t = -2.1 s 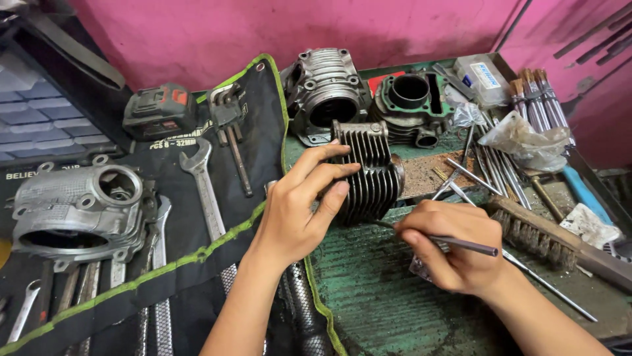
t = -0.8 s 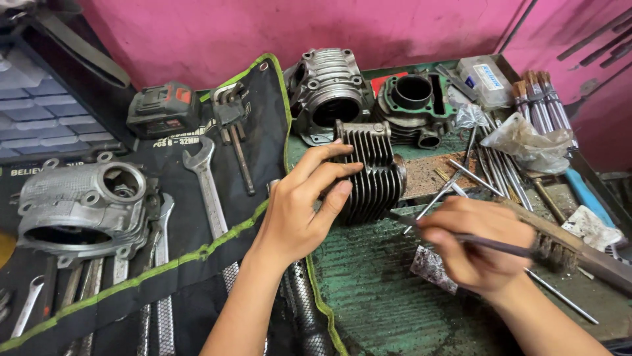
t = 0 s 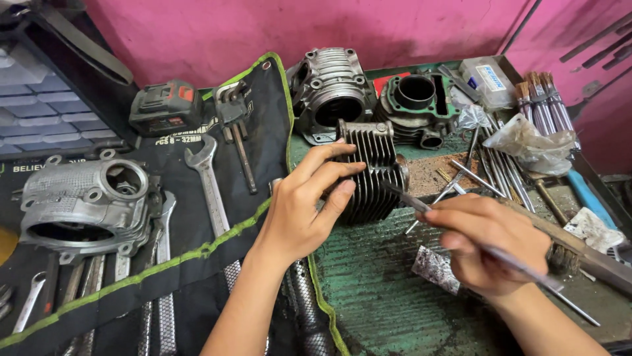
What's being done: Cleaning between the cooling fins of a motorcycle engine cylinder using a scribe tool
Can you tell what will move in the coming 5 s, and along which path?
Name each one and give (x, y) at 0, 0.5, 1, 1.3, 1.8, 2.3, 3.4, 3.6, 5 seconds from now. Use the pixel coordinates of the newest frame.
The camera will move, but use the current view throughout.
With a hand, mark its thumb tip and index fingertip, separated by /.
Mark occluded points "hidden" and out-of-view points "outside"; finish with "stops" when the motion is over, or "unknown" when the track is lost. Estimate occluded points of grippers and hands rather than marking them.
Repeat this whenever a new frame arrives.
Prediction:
thin grey-handled brush tool: (472, 237) (482, 231) (475, 224) (475, 223) (495, 220) (485, 223) (473, 216) (491, 217) (484, 220)
right hand: (448, 239)/(431, 217) (466, 230)/(444, 208) (463, 223)/(439, 204) (455, 220)/(439, 202) (487, 209)/(460, 201) (477, 215)/(448, 204) (468, 208)/(442, 201) (486, 207)/(457, 197) (479, 216)/(449, 205)

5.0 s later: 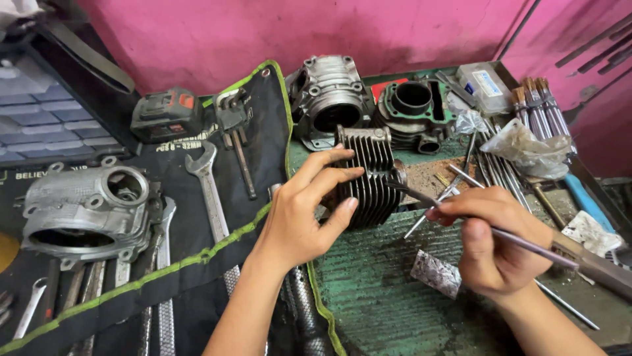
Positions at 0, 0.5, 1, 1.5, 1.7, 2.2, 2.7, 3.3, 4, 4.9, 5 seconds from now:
thin grey-handled brush tool: (480, 224) (493, 207) (480, 206) (481, 215) (492, 208) (487, 207) (485, 204) (499, 202) (513, 194) (523, 195) (525, 195)
left hand: (352, 200)/(359, 172) (352, 199)/(359, 173) (352, 200)/(359, 174) (351, 199)/(358, 173) (352, 199)/(359, 173) (340, 195)/(361, 172) (355, 241)/(374, 169) (364, 222)/(369, 166) (374, 164)/(350, 121) (341, 159)/(323, 156) (343, 163)/(320, 161)
right hand: (475, 221)/(445, 210) (486, 192)/(460, 187) (476, 198)/(452, 192) (467, 205)/(445, 200) (491, 197)/(460, 196) (477, 194)/(450, 202) (480, 200)/(451, 192) (497, 192)/(462, 188) (510, 182)/(474, 177) (518, 180)/(477, 175) (520, 180)/(478, 175)

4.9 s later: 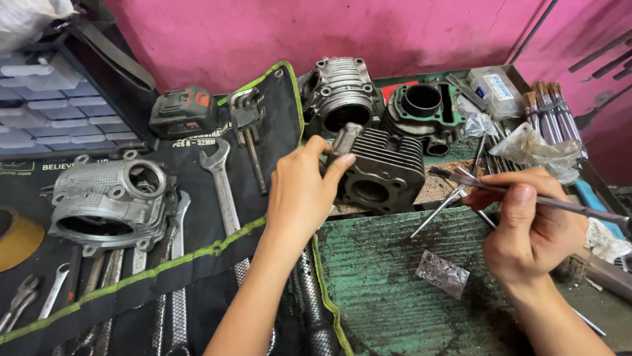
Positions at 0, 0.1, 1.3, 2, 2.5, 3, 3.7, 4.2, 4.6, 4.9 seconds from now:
thin grey-handled brush tool: (529, 197) (531, 197) (449, 229) (419, 240) (407, 243) (428, 233) (496, 196) (508, 176) (491, 179) (495, 176)
left hand: (350, 158)/(333, 155) (352, 162)/(330, 160) (362, 151)/(346, 131) (355, 158)/(348, 132) (356, 158)/(348, 133) (354, 160)/(354, 134) (354, 173)/(358, 162) (351, 167)/(356, 157) stops
right hand: (524, 182)/(485, 177) (526, 182)/(485, 177) (443, 230)/(420, 219) (406, 242)/(393, 234) (390, 242)/(383, 238) (413, 232)/(402, 226) (492, 189)/(474, 176) (507, 168)/(488, 166) (486, 168)/(471, 181) (487, 163)/(468, 161)

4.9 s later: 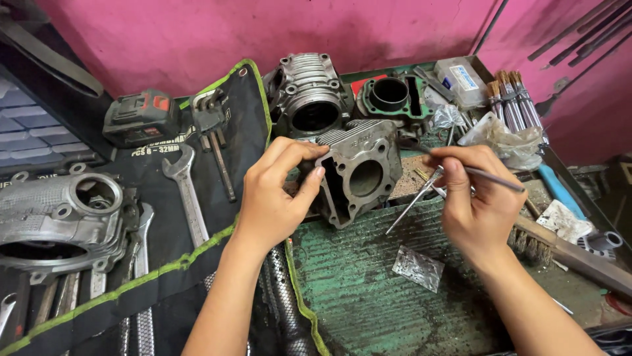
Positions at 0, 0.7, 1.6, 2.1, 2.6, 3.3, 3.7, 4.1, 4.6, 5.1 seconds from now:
thin grey-handled brush tool: (462, 167) (470, 166) (401, 211) (390, 206) (396, 213) (386, 212) (413, 200) (427, 199) (402, 198) (429, 193)
left hand: (318, 167)/(325, 155) (319, 167)/(324, 157) (312, 170)/(326, 156) (327, 188)/(321, 149) (330, 193)/(321, 151) (329, 191)/(321, 150) (331, 194)/(321, 150) (331, 194)/(321, 150) (334, 198)/(324, 152) (327, 186)/(323, 161)
right hand: (453, 155)/(436, 153) (463, 152)/(441, 161) (400, 219)/(384, 198) (382, 210)/(371, 193) (389, 219)/(374, 199) (371, 214)/(359, 196) (396, 192)/(388, 178) (416, 195)/(401, 179) (388, 196)/(374, 179) (421, 188)/(403, 175)

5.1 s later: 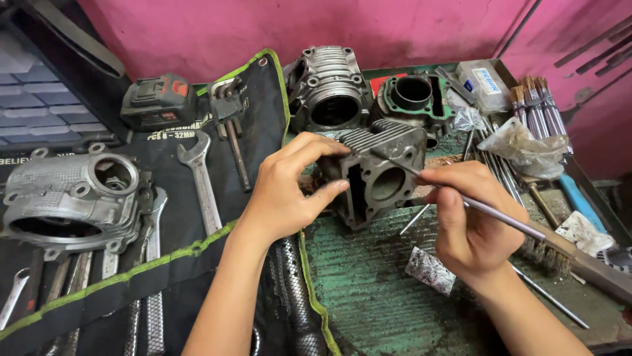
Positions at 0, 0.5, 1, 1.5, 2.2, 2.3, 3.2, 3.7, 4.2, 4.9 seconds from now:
thin grey-handled brush tool: (456, 195) (417, 217) (402, 215) (409, 227) (408, 223) (407, 222) (387, 231) (411, 235) (387, 228) (411, 239)
right hand: (450, 189)/(430, 175) (406, 216)/(392, 202) (389, 211)/(379, 201) (395, 220)/(389, 219) (395, 225)/(383, 213) (394, 223)/(383, 211) (373, 230)/(364, 219) (393, 234)/(384, 227) (370, 224)/(369, 214) (400, 240)/(388, 233)

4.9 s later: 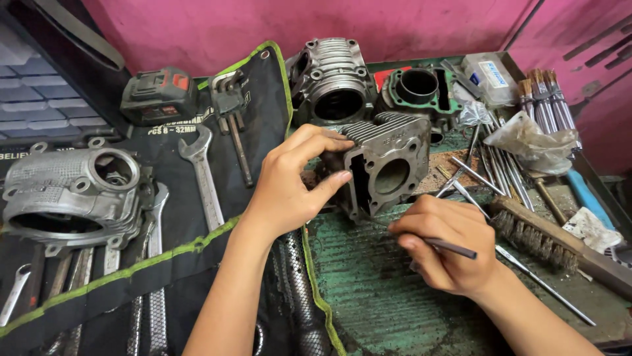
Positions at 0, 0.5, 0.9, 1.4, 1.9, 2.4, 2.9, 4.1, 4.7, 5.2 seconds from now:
thin grey-handled brush tool: (417, 236) (389, 227) (419, 222) (406, 232) (431, 225) (407, 214) (392, 223) (403, 232) (412, 240) (388, 228)
right hand: (406, 237)/(393, 230) (372, 229)/(368, 216) (410, 223)/(397, 216) (392, 233)/(379, 216) (426, 220)/(407, 213) (395, 215)/(387, 200) (379, 228)/(374, 215) (390, 236)/(384, 231) (390, 239)/(386, 226) (371, 230)/(369, 217)

